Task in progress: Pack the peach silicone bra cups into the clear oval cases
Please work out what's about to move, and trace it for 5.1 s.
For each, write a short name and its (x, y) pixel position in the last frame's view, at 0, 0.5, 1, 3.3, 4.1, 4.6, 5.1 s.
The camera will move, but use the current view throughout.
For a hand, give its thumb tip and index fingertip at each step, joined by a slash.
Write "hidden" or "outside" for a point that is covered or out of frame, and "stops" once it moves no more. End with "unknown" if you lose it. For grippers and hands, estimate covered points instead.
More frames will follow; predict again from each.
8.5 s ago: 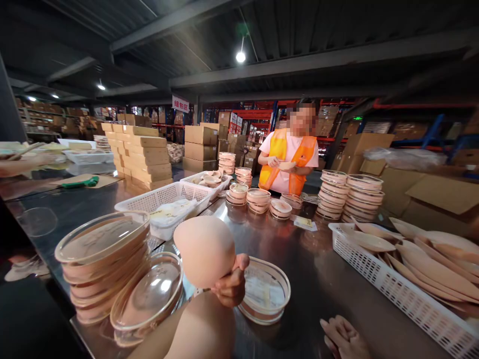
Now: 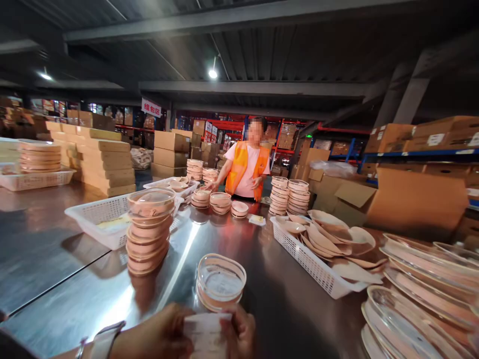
clear oval case: (221, 280) (220, 279) (218, 283) (413, 279) hidden hidden hidden
small clear oval case: (239, 209) (239, 209) (239, 209) (239, 209) (239, 209) (238, 208) (236, 224)
right hand: (224, 314)/(217, 317) (236, 295)/(230, 294) (237, 304)/(226, 287) (406, 317)/(400, 289) (228, 229)/(239, 223) (229, 217)/(236, 208) (231, 244)/(232, 239)

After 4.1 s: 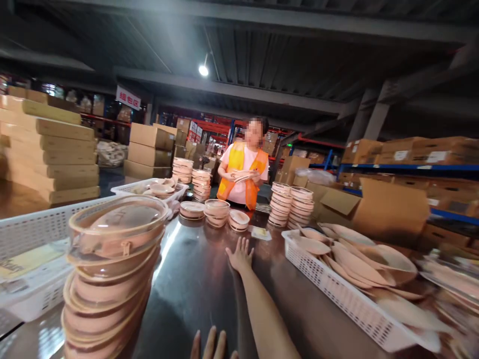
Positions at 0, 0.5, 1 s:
small clear oval case: (239, 219) (238, 219) (243, 243)
right hand: (228, 248)/(240, 238) (227, 231)/(235, 219) (236, 272)/(236, 264)

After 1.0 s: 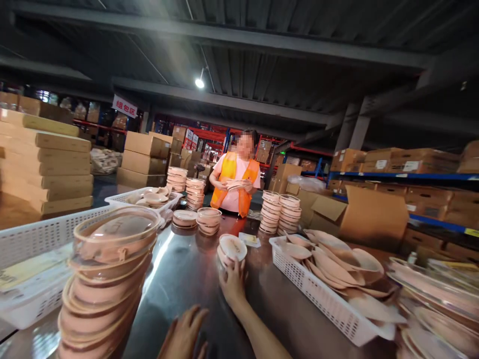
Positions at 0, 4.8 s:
small clear oval case: (232, 249) (230, 288)
right hand: (225, 277)/(226, 270) (277, 325)/(258, 332)

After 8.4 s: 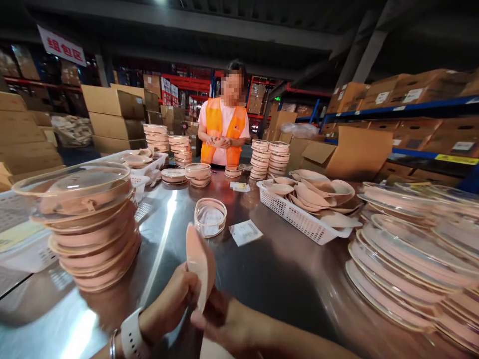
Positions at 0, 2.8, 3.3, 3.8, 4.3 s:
pair of peach silicone bra cups: (201, 274) (206, 286) (215, 275) (225, 263) (222, 268)
left hand: (208, 284)/(203, 281) (212, 265)/(212, 267) unknown
right hand: (193, 320)/(199, 320) (209, 266)/(219, 282) unknown

